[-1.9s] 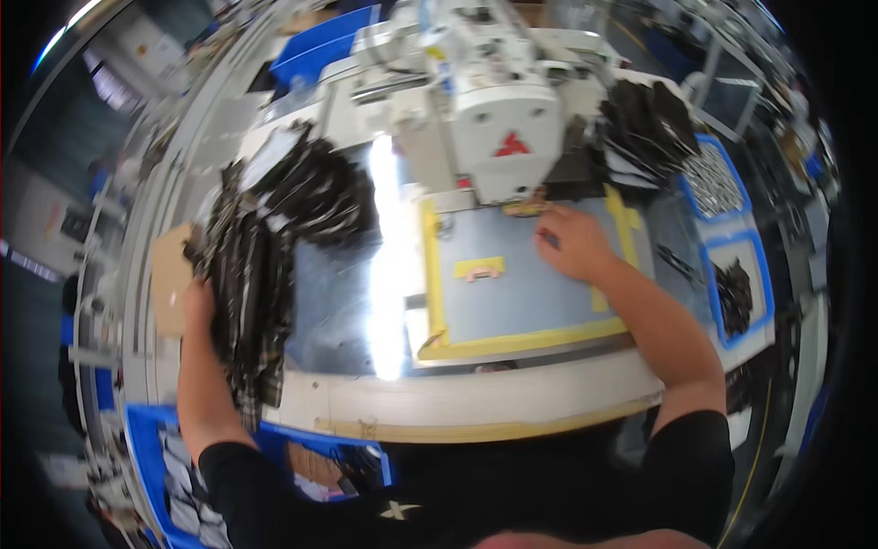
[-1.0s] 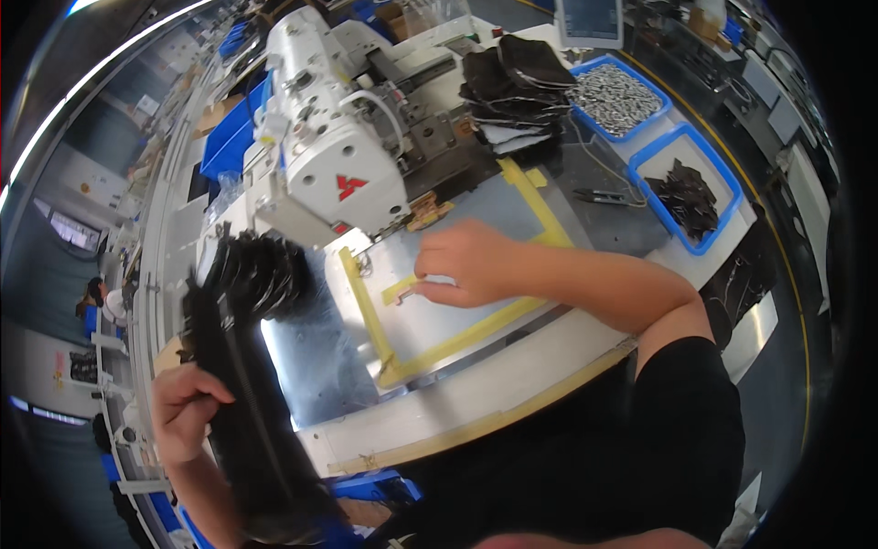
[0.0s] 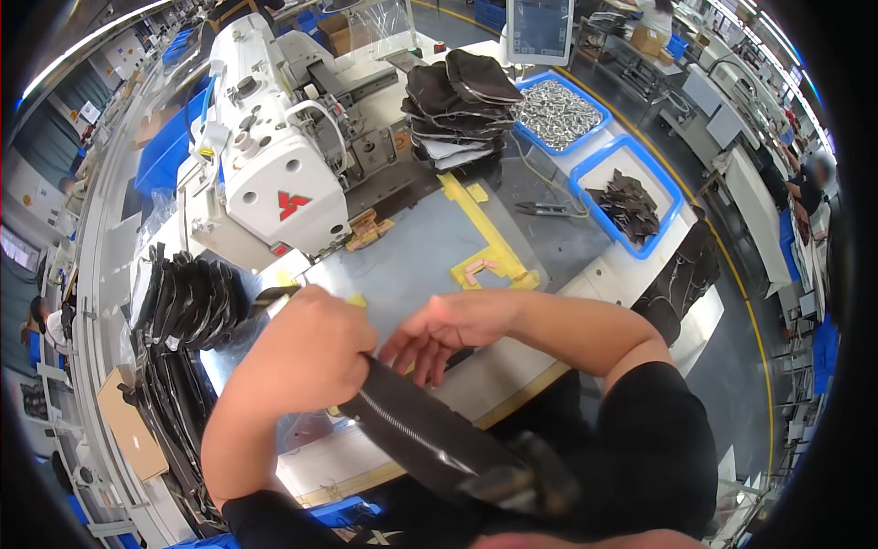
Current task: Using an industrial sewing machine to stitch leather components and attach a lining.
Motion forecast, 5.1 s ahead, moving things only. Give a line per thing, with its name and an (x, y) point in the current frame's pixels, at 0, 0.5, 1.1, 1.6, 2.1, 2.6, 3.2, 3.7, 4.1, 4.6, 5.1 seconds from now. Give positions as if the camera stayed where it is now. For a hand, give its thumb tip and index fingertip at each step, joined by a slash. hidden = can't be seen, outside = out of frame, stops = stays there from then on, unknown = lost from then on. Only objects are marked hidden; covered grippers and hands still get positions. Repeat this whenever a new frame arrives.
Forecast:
dark leather zipper panel with plaid lining: (405, 425) (403, 335) (392, 333) (384, 334) (384, 346) (386, 353) (388, 360) (373, 359) (389, 374) (393, 376) (366, 363)
left hand: (338, 354)/(351, 353) (356, 303)/(367, 286) (386, 343)/(391, 321) (394, 335)/(390, 323) (392, 353)/(381, 326) (375, 369)/(386, 351) (375, 373)/(387, 369) (354, 354)/(360, 363) (377, 376)/(377, 391) (377, 379)/(375, 387) (365, 391)/(334, 357)
right hand: (422, 331)/(385, 362) (396, 307)/(397, 291) (363, 234)/(363, 230) (362, 284)/(349, 261) (366, 316)/(345, 291) (371, 329)/(369, 301) (368, 340)/(370, 313) (401, 333)/(363, 314) (392, 333)/(377, 326) (394, 339)/(384, 341) (398, 339)/(375, 338)

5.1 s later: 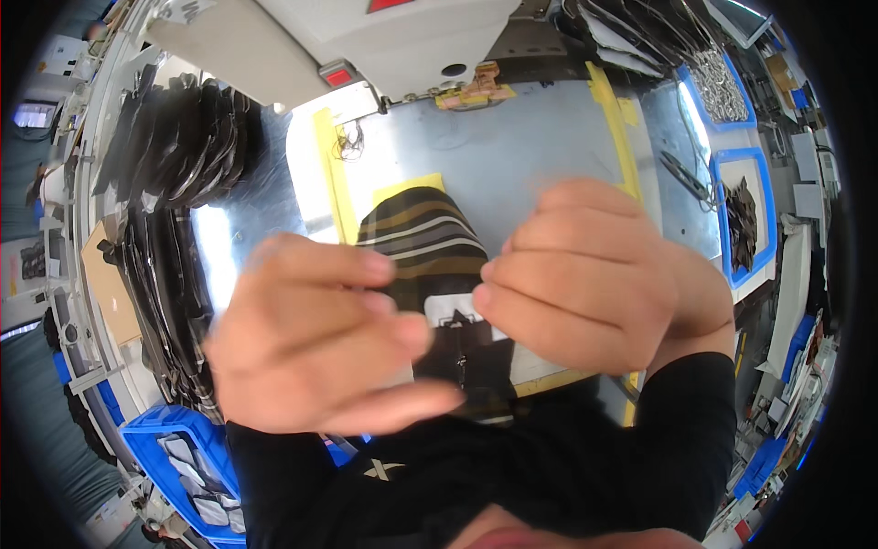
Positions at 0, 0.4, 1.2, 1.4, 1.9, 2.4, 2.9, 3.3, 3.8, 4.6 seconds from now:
dark leather zipper panel with plaid lining: (460, 336) (458, 348) (466, 365) (467, 365) (472, 356) (474, 310) (508, 248) (513, 236) (513, 250) (515, 254)
left hand: (444, 385)/(416, 332) (381, 344)/(403, 330) (425, 340)/(440, 333) (437, 339)/(429, 346) (458, 349)/(472, 320) (460, 233)/(446, 198) (480, 209)/(470, 137) (503, 232)/(484, 138) stops
right hand: (508, 295)/(484, 294) (513, 300)/(495, 319) (500, 324)/(497, 334) (500, 327)/(499, 335) (513, 321)/(515, 307) (490, 220)/(494, 209) (495, 119)/(510, 114) (509, 111)/(528, 98) (495, 192)/(493, 145) (494, 192)/(496, 148)

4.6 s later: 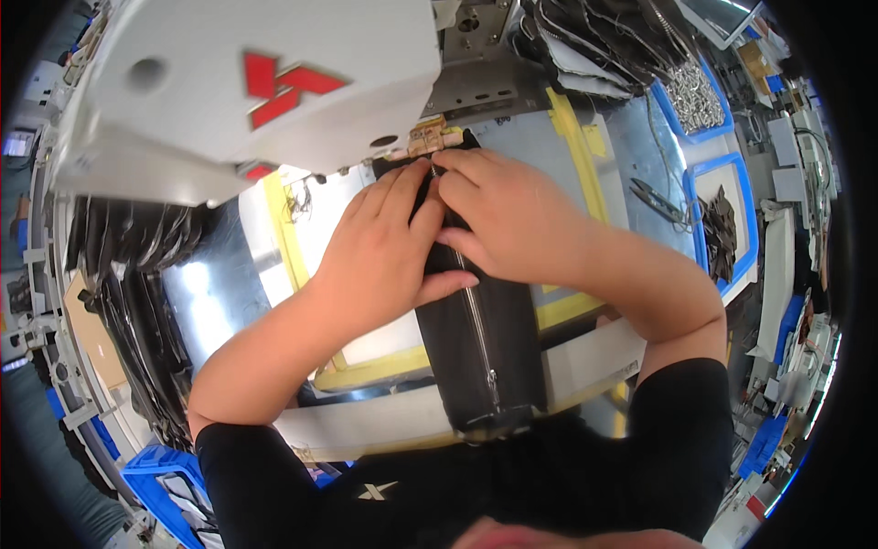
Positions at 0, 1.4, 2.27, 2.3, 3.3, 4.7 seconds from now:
left hand: (461, 281)/(439, 187) (357, 252)/(331, 230) (350, 251)/(318, 243) (343, 256)/(312, 248) (342, 251)/(322, 222) (338, 255)/(322, 233)
right hand: (450, 236)/(450, 189) (559, 219)/(554, 177) (551, 231)/(549, 189) (549, 231)/(548, 189) (567, 218)/(564, 176) (565, 227)/(562, 181)

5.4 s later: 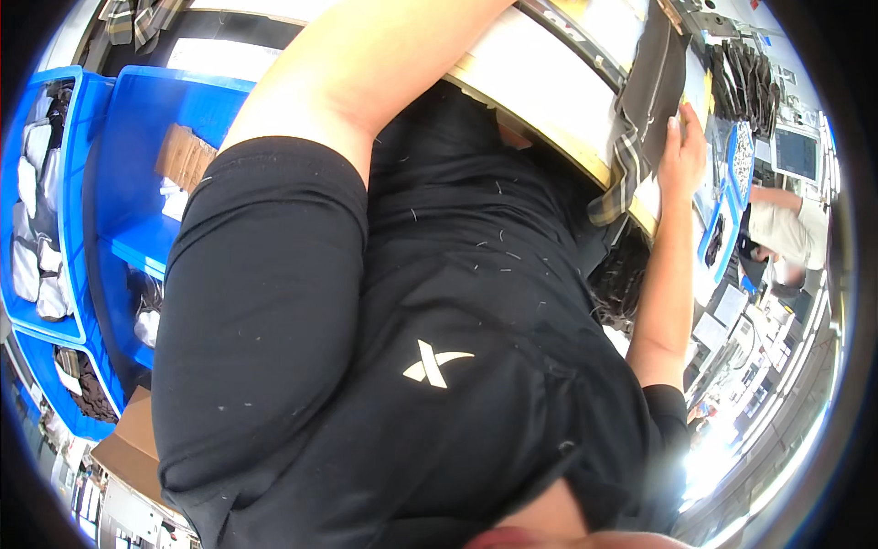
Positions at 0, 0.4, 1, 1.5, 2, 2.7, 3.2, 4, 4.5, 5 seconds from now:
dark leather zipper panel with plaid lining: (652, 93) (652, 93) (652, 93) (652, 93) (656, 80) (656, 72) (657, 72) (660, 76) (643, 79) (653, 78)
left hand: outside outside outside (582, 19)/outside (632, 87)/(650, 36) (627, 83)/(651, 33) (626, 82)/(651, 33) (625, 82)/(652, 33) (621, 62)/(641, 24) (636, 72)/(654, 41)
right hand: (672, 119)/(682, 104) (671, 118)/(680, 103) (669, 114)/(679, 100) (644, 130)/(666, 115) (652, 67)/(663, 42) (645, 70)/(658, 42) (648, 69)/(660, 43) (649, 65)/(666, 47) (725, 178)/(724, 189) (732, 201)/(736, 206)

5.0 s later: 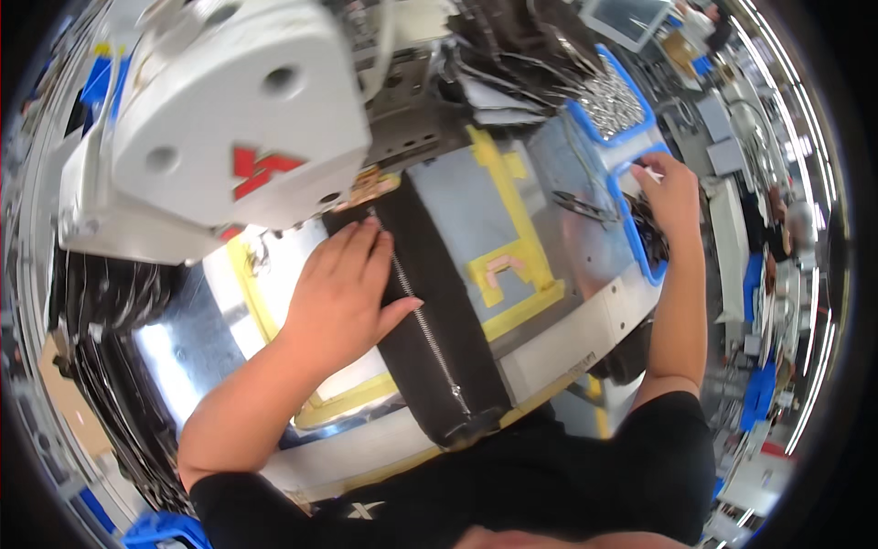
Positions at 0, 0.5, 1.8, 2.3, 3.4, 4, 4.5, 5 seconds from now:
dark leather zipper panel with plaid lining: (418, 316) (417, 313) (412, 312) (416, 314) (378, 325) (388, 329) (396, 311) (413, 310)
small dark leather tab: (642, 165) (379, 215) (370, 219) (372, 221) (341, 231) (344, 226) (355, 216) (377, 216)
left hand: (409, 303)/(384, 237) (419, 322)/(405, 271) (401, 300)/(370, 235) (399, 298)/(369, 238) (373, 283)/(337, 249) (360, 287)/(338, 244) (368, 290)/(355, 238) (395, 301)/(385, 249)
right hand: (635, 171)/(644, 160) (398, 234)/(380, 210) (399, 231)/(380, 218) (409, 236)/(394, 222) (371, 248)/(352, 229) (391, 255)/(378, 224) (603, 125)/(601, 122) (616, 115)/(614, 112)

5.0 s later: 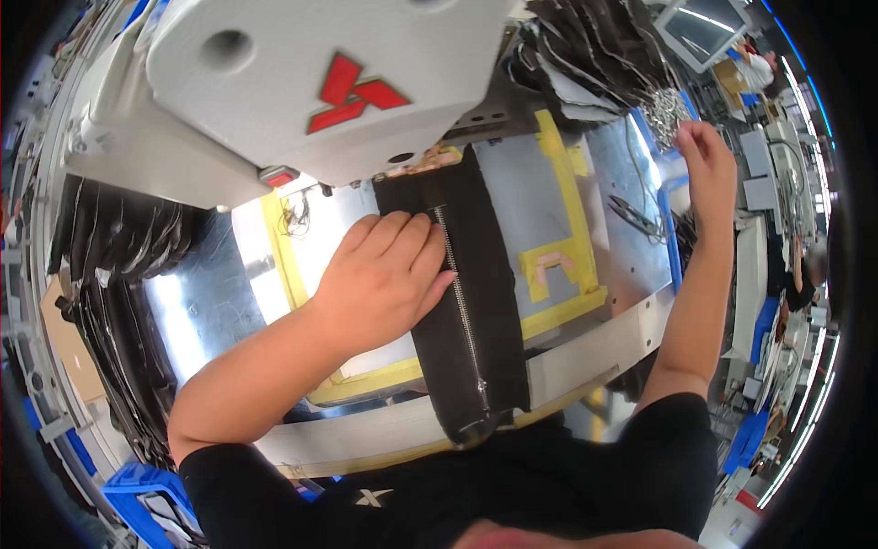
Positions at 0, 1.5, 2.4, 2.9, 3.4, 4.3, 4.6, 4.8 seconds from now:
dark leather zipper panel with plaid lining: (460, 295) (462, 297) (459, 300) (458, 304) (427, 302) stops
small dark leather tab: (435, 189) (435, 182) (430, 183) (425, 184) (396, 187) hidden hidden hidden
left hand: (439, 282)/(439, 226) (445, 290)/(434, 202) (427, 280)/(422, 202) (425, 275)/(420, 200) (400, 255)/(385, 200) (415, 264)/(395, 195) (420, 272)/(392, 195) (430, 299)/(386, 198)
right hand: (679, 135)/(677, 132) (445, 170)/(444, 165) (460, 203)/(443, 182) (443, 196)/(435, 185) (416, 193)/(411, 181) (421, 222)/(407, 179) (415, 242)/(411, 187) (421, 255)/(408, 188)

